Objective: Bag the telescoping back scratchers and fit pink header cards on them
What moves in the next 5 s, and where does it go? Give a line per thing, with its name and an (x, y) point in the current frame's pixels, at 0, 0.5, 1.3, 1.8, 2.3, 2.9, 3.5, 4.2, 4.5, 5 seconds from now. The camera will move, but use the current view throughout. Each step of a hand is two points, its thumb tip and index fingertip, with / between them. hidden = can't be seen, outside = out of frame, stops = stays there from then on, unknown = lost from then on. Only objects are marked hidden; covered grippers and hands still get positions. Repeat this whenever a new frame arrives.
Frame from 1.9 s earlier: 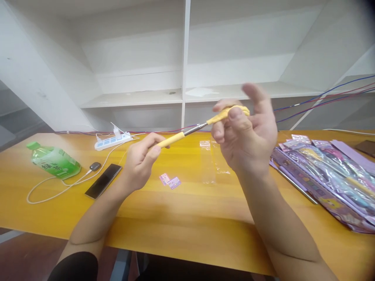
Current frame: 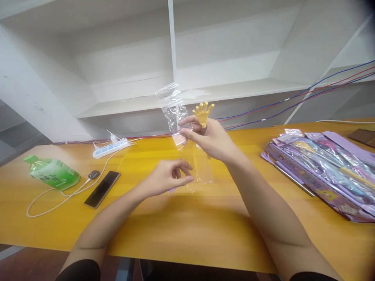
yellow telescoping back scratcher: (204, 125) (177, 134) (172, 141) (171, 144) (172, 144) (174, 145) (171, 140) (152, 136) (148, 141) (138, 138)
clear plastic bag: (175, 115) (142, 133) (123, 135) (129, 137) (131, 138) (135, 139) (135, 134) (127, 132) (120, 134) (108, 132)
left hand: (193, 178)/(191, 173) (162, 143)/(159, 144) (144, 135)/(144, 134) (153, 142)/(151, 139) (145, 136)/(151, 138) (159, 144)/(160, 140) (152, 138)/(152, 138) (142, 134)/(145, 133) (160, 142)/(162, 140) (155, 139)/(158, 138)
right hand: (178, 130)/(179, 127) (179, 136)/(187, 151) (171, 144)/(180, 154) (170, 147)/(179, 154) (173, 147)/(176, 154) (170, 146)/(171, 149) (179, 148)/(179, 139) (180, 143)/(188, 154) (173, 150)/(170, 135) (185, 145)/(184, 144)

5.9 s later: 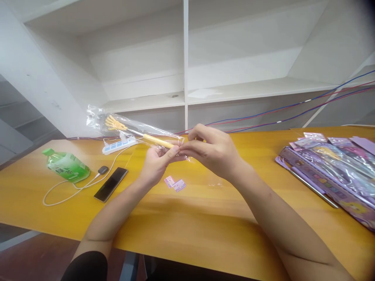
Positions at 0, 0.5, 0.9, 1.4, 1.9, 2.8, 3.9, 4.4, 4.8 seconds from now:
yellow telescoping back scratcher: (141, 135) (138, 131) (150, 135) (154, 134) (153, 137) (155, 132) (165, 127) (171, 127) (171, 128)
clear plastic bag: (136, 132) (136, 128) (140, 125) (143, 123) (142, 126) (143, 119) (160, 119) (162, 108) (166, 114)
left hand: (180, 146)/(182, 145) (175, 146)/(177, 145) (183, 156)/(188, 154) (189, 160)/(190, 162) (189, 157)/(191, 165) (179, 157)/(176, 176) (179, 155)/(178, 164) (181, 159)/(179, 165) (176, 160)/(183, 168)
right hand: (183, 147)/(184, 150) (191, 154)/(184, 149) (181, 156)/(181, 157) (180, 152)/(185, 154) (179, 152)/(181, 140) (183, 144)/(187, 152) (182, 149)/(189, 157) (180, 156)/(187, 160) (185, 154)/(191, 162)

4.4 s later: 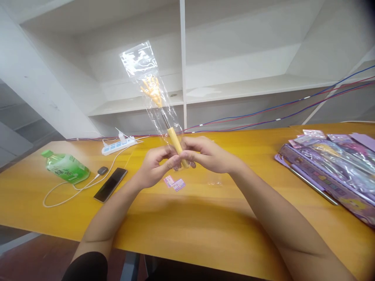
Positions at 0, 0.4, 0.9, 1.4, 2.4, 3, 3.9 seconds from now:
yellow telescoping back scratcher: (168, 126) (168, 127) (169, 132) (165, 138) (161, 157) (168, 172) (172, 169)
clear plastic bag: (159, 108) (163, 114) (166, 126) (163, 132) (160, 153) (168, 166) (172, 165)
purple-pink header card: (179, 184) (179, 184) (179, 184) (179, 184) hidden (186, 151) (177, 139)
left hand: (179, 159)/(178, 165) (174, 160)/(181, 167) (174, 164)/(179, 176) (159, 153)/(169, 138) (165, 137)/(163, 138) (171, 141)/(170, 142) (165, 141)/(168, 138)
right hand: (178, 156)/(185, 159) (182, 154)/(189, 161) (184, 158)/(186, 167) (178, 162)/(186, 172) unknown

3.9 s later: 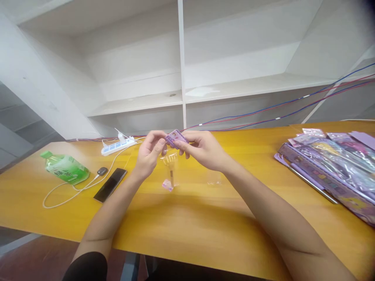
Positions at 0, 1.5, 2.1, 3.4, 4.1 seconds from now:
yellow telescoping back scratcher: (171, 169) (179, 168) (179, 169) (179, 173) (177, 179)
clear plastic bag: (171, 165) (179, 164) (179, 165) (179, 170) (177, 174)
purple-pink header card: (175, 139) (180, 133) (178, 136) (174, 159) (177, 151)
left hand: (164, 141)/(167, 138) (166, 153)/(168, 152) (167, 152)/(172, 149) (166, 144)/(164, 144) (164, 142)/(159, 141)
right hand: (173, 143)/(175, 152) (178, 134)/(176, 145) (176, 138)/(186, 151) (174, 163)/(170, 169) (184, 150)/(181, 151)

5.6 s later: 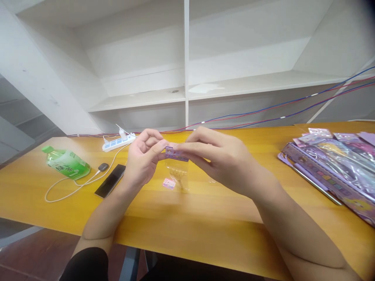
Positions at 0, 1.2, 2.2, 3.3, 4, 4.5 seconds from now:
yellow telescoping back scratcher: (179, 179) (169, 181) (178, 179) (172, 174) stops
clear plastic bag: (179, 174) (169, 178) (178, 176) (172, 174) stops
purple-pink header card: (176, 153) (169, 159) (179, 157) (177, 143) (178, 144) (174, 139)
left hand: (167, 141)/(160, 141) (163, 139)/(156, 139) (154, 135)/(174, 140) (174, 150)/(183, 153) (173, 154)/(182, 156) (166, 147)/(176, 152)
right hand: (185, 156)/(173, 153) (183, 158)/(177, 157) (189, 146)/(178, 140) (186, 140)/(182, 143) (188, 145)/(184, 147) (185, 154)/(182, 156)

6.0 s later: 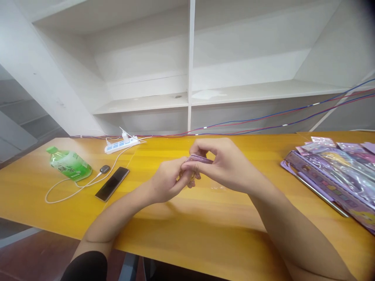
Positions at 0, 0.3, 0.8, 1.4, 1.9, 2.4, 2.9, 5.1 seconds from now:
yellow telescoping back scratcher: (187, 184) (188, 184) (185, 184) (182, 181) (179, 195) (182, 188) (185, 181) outside
clear plastic bag: (187, 186) (188, 186) (184, 186) (182, 184) (179, 196) (182, 188) (185, 181) outside
purple-pink header card: (200, 159) (192, 166) (194, 162) (191, 154) (196, 156) (196, 157) (188, 149) outside
left hand: (193, 168)/(195, 177) (194, 170)/(198, 178) (193, 169)/(198, 176) (191, 162)/(194, 171) (193, 167)/(195, 176) (192, 168)/(194, 178) (190, 158)/(194, 160) (170, 160)/(175, 155)
right hand: (183, 166)/(198, 166) (187, 155)/(197, 169) (190, 146)/(200, 166) (191, 158)/(192, 162) (188, 160)/(194, 164) (185, 161)/(196, 166) (194, 142)/(203, 152) (308, 186)/(310, 189)

